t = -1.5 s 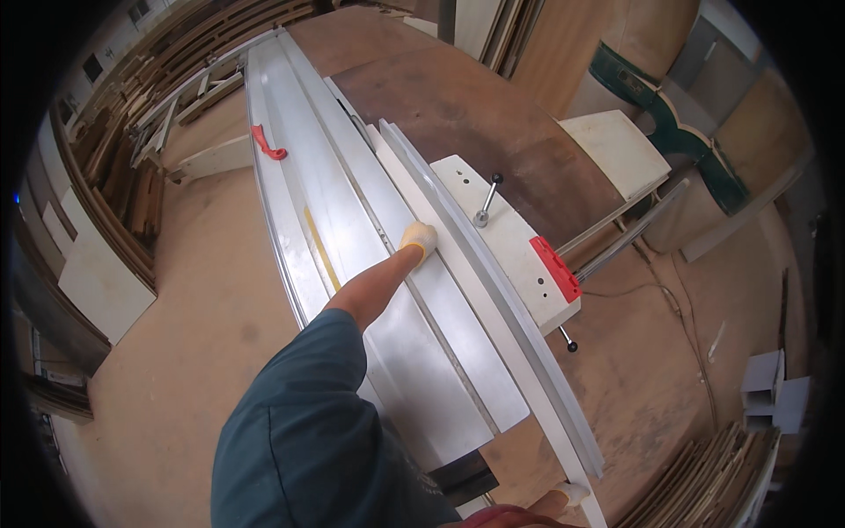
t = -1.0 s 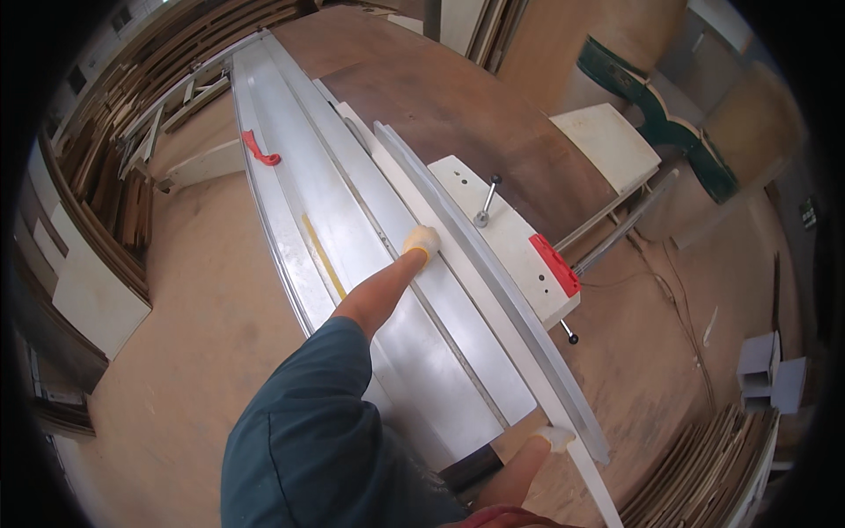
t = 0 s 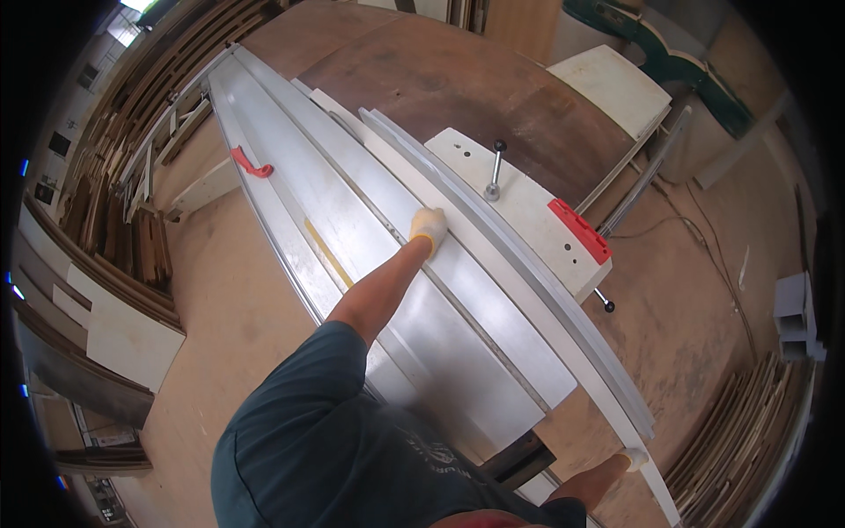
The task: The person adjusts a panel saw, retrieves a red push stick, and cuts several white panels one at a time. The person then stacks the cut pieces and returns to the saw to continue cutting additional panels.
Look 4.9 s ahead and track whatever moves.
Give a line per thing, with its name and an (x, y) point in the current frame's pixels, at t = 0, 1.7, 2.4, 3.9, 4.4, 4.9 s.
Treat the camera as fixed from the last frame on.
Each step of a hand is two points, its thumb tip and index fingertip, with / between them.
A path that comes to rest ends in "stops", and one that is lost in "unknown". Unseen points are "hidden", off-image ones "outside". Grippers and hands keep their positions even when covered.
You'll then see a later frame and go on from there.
long narrow white panel strip: (508, 275) (513, 292) (491, 263) (483, 257) (432, 197) (409, 173)
right hand: (645, 456)/(639, 454) (651, 473)/(647, 461) (646, 455)/(640, 449) (643, 460)/(642, 464) (639, 439)/(637, 443) (617, 396)/(608, 402)

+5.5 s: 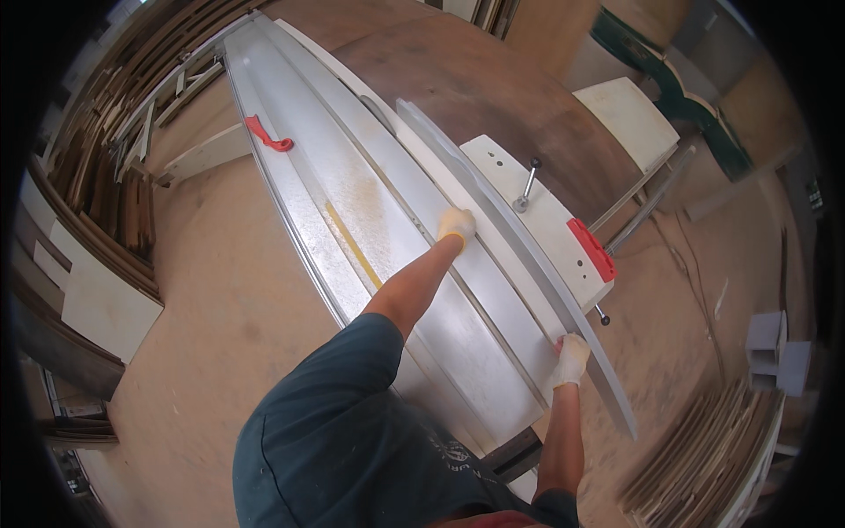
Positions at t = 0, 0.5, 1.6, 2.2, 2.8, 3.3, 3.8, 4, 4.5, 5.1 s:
long narrow white panel strip: (409, 141) (396, 125) (425, 141) (412, 141) (400, 130) (369, 96) (351, 82) (353, 81) (347, 70) (322, 53)
red push stick: (267, 139) (267, 139) (275, 157) (545, 313) (548, 298) (508, 227) (459, 169) (441, 148) (405, 107) (289, 131)
left hand: (467, 213)/(462, 220) (470, 216)/(468, 223) (485, 224)/(487, 236) (471, 214)/(471, 226) (468, 213)/(468, 227) (466, 229)/(465, 243) (319, 326)/(323, 333) (277, 394)/(280, 397) (270, 432)/(273, 434) (240, 289)/(242, 294)
right hand: (567, 335)/(560, 337) (527, 269)/(522, 274) (288, 176)/(289, 170) (585, 381)/(583, 351) (585, 351)/(577, 326) (549, 262)/(540, 240) (495, 190)/(488, 174) (476, 164)/(470, 149) (433, 113)/(431, 104) (296, 159)/(298, 142)

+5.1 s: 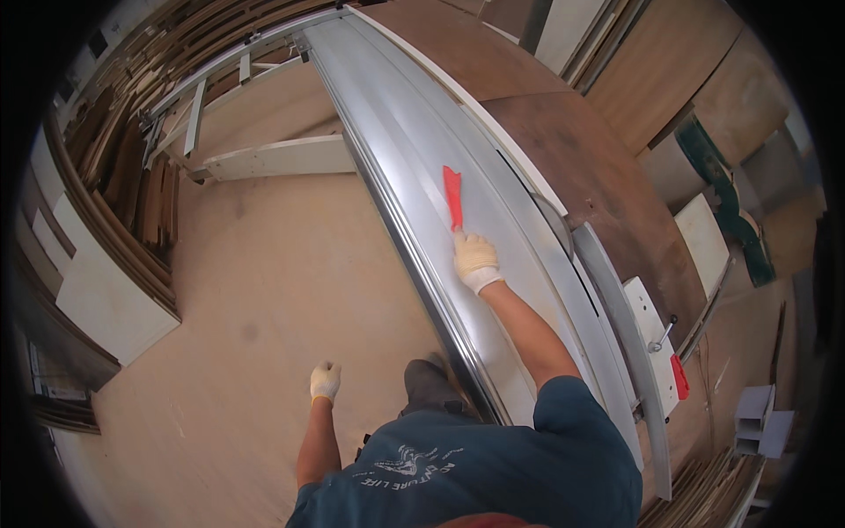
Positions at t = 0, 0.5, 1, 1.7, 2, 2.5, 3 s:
long narrow white panel strip: (473, 106) (473, 106) (453, 78) (415, 38) (390, 42) (304, 52) (283, 42)
red push stick: (456, 211) (413, 162) stops
left hand: (334, 367)/(332, 370) (280, 356)/(280, 361) (247, 216)/(246, 221) (393, 24)/(402, 26) (381, 15)/(389, 20) outside (287, 5)/outside
right hand: (457, 248)/(460, 227) (437, 147)/(443, 136) (493, 121)/(500, 112) (460, 67)/(475, 78) (418, 84)/(427, 99) (309, 211)/(306, 228) (260, 284)/(270, 286)

